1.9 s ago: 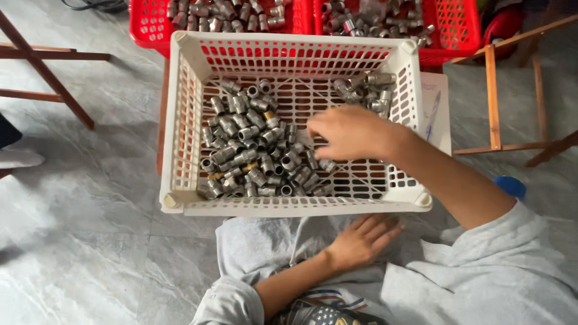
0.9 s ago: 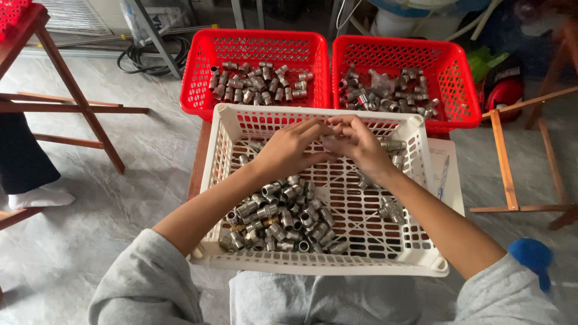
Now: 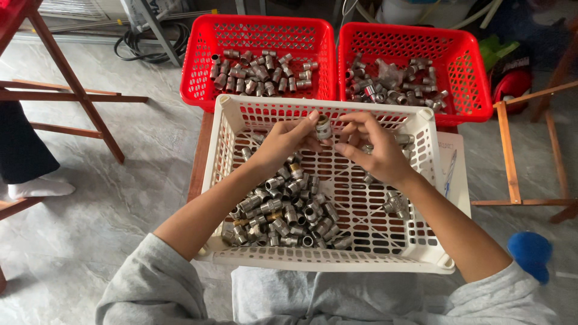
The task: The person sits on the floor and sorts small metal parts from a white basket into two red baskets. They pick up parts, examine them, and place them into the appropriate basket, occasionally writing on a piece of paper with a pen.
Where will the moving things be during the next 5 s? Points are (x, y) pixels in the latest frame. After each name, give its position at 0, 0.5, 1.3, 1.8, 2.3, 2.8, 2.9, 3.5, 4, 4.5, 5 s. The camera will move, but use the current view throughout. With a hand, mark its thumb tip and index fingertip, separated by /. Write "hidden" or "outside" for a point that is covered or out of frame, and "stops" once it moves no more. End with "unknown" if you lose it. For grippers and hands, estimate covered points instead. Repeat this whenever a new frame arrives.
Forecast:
metal pipe fitting with white tape: (323, 129) (330, 144) (340, 139) (339, 135) (335, 141) (338, 142) (338, 140) (333, 146) (339, 148) (341, 155) (339, 158)
left hand: (321, 113)/(326, 137) (328, 126)/(332, 153) (345, 166)/(343, 108) (348, 161)/(356, 131) (335, 143)/(342, 131) (338, 146)/(338, 138) (336, 145)/(338, 137) (336, 149)/(338, 134) (344, 155)/(343, 136) (347, 160)/(342, 145) (352, 166)/(345, 150)
right hand: (338, 148)/(341, 119) (332, 157)/(330, 126) (348, 130)/(333, 142) (346, 127)/(338, 150) (346, 131)/(327, 148) (349, 124)/(339, 136) (348, 127)/(341, 135) (341, 136)/(330, 129) (340, 126)/(326, 129) (334, 134)/(326, 141) (332, 143)/(341, 165)

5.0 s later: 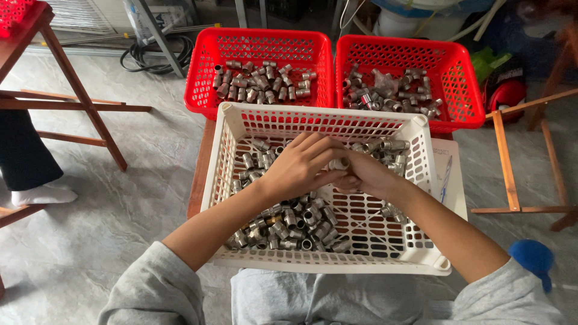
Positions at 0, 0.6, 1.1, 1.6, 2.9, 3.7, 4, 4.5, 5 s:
metal pipe fitting with white tape: (338, 164) (341, 157) (336, 148) (329, 146) (264, 79) (284, 83) stops
blue ballpoint pen: (446, 179) (446, 179) (446, 179) (446, 179) (446, 179) (446, 179) (446, 179) (500, 166) (481, 173)
left hand: (350, 172)/(344, 156) (341, 164)/(336, 151) (337, 155)/(341, 136) (327, 137)/(330, 140) (266, 71)/(262, 67) (368, 209)/(376, 190) outside (448, 273)/(466, 252) (442, 260)/(462, 244)
right hand: (331, 150)/(340, 171) (339, 140)/(335, 155) (347, 135)/(344, 156) (326, 157)/(337, 157) (327, 152)/(340, 171) (456, 122)/(457, 122) (454, 169)/(452, 159) (469, 147)/(473, 154) (463, 155)/(467, 161)

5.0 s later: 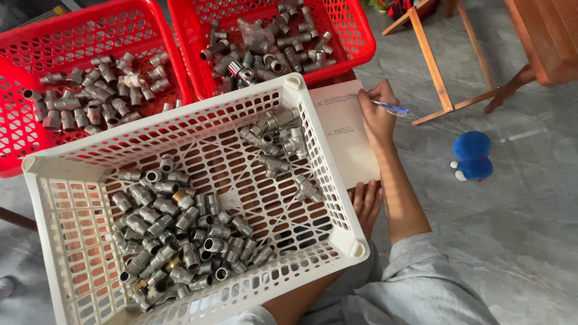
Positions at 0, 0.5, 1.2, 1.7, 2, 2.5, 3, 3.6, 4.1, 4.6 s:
straight steel pipe fitting: hidden hidden hidden hidden (210, 210) (172, 162) (183, 180) (178, 172) (186, 170) (177, 162)
blue ballpoint pen: (383, 106) (373, 112) (347, 114) (330, 115) stops
left hand: (370, 210)/(382, 189) (369, 210)/(380, 189) (328, 298)/(332, 288) outside outside (186, 170)/(171, 153) (184, 185)/(172, 170) (181, 179)/(166, 162) (166, 174)/(165, 167) (168, 172)/(156, 163)
right hand: (363, 90)/(369, 95) (362, 94)/(365, 93) (230, 179)/(228, 166) (232, 241)/(225, 214) (213, 211)/(208, 202) (180, 154)/(180, 154) (166, 139)/(164, 156) (172, 133)/(167, 150) (189, 135)/(186, 148) (194, 132)/(189, 143)

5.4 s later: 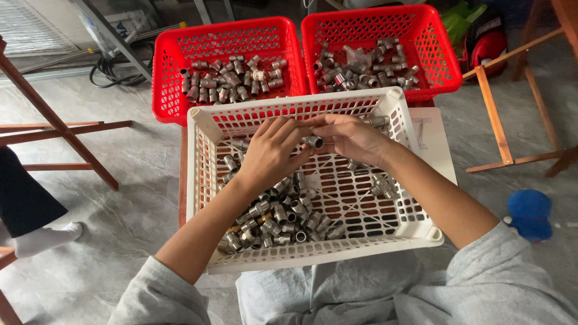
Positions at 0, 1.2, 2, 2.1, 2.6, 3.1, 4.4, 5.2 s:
straight steel pipe fitting: (312, 141) (311, 137) (307, 133) (306, 133) (310, 131) (311, 131) (308, 138) (304, 130)
left hand: (309, 142)/(310, 135) (314, 144)/(306, 132) (308, 128)/(310, 145) (307, 127)/(307, 147) (302, 124)/(299, 144) (317, 147)/(301, 109) (315, 142)/(311, 128) (307, 137)/(304, 122)
right hand: (312, 128)/(300, 125) (325, 116)/(313, 118) (314, 149)/(304, 125) (313, 149)/(304, 125) (315, 131)/(308, 123) (317, 120)/(306, 125) (313, 115)/(294, 132) (326, 104)/(313, 115)

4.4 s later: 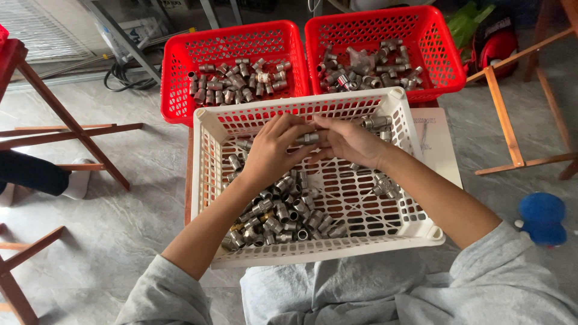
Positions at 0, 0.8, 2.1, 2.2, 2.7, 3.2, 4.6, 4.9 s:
straight steel pipe fitting: (309, 138) (305, 131) (295, 124) (295, 124) (289, 124) hidden hidden hidden
blue ballpoint pen: (424, 135) (424, 135) (424, 135) (424, 135) (424, 135) (424, 135) (476, 133) (466, 136)
left hand: (316, 143)/(312, 129) (308, 137)/(305, 122) (291, 131)/(295, 109) (293, 133)/(294, 110) (296, 131)/(295, 110) (197, 84)/(192, 89) (436, 231)/(452, 210) (425, 228)/(444, 218)
right hand: (314, 116)/(295, 133) (327, 105)/(314, 116) (325, 109)/(313, 116) (324, 109)/(313, 116) (322, 115)/(314, 122) (315, 133)/(312, 138) (449, 118)/(454, 122) (444, 123)/(451, 132)

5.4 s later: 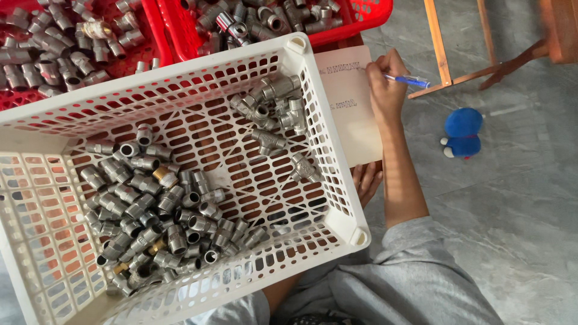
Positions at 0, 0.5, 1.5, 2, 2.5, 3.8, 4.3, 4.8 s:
small steel pipe fitting: hidden hidden hidden hidden (182, 172) (166, 109) (159, 106) (167, 132)
blue ballpoint pen: (397, 79) (372, 86) (347, 88) stops
left hand: (359, 187)/(380, 176) (362, 182)/(380, 176) outside unknown
right hand: (373, 65)/(383, 76) (367, 63)/(365, 59) (167, 194)/(167, 186) (213, 206)/(210, 191) (177, 174)/(174, 152) (174, 133)/(160, 93) (162, 111)/(172, 106) (154, 104)/(166, 152)

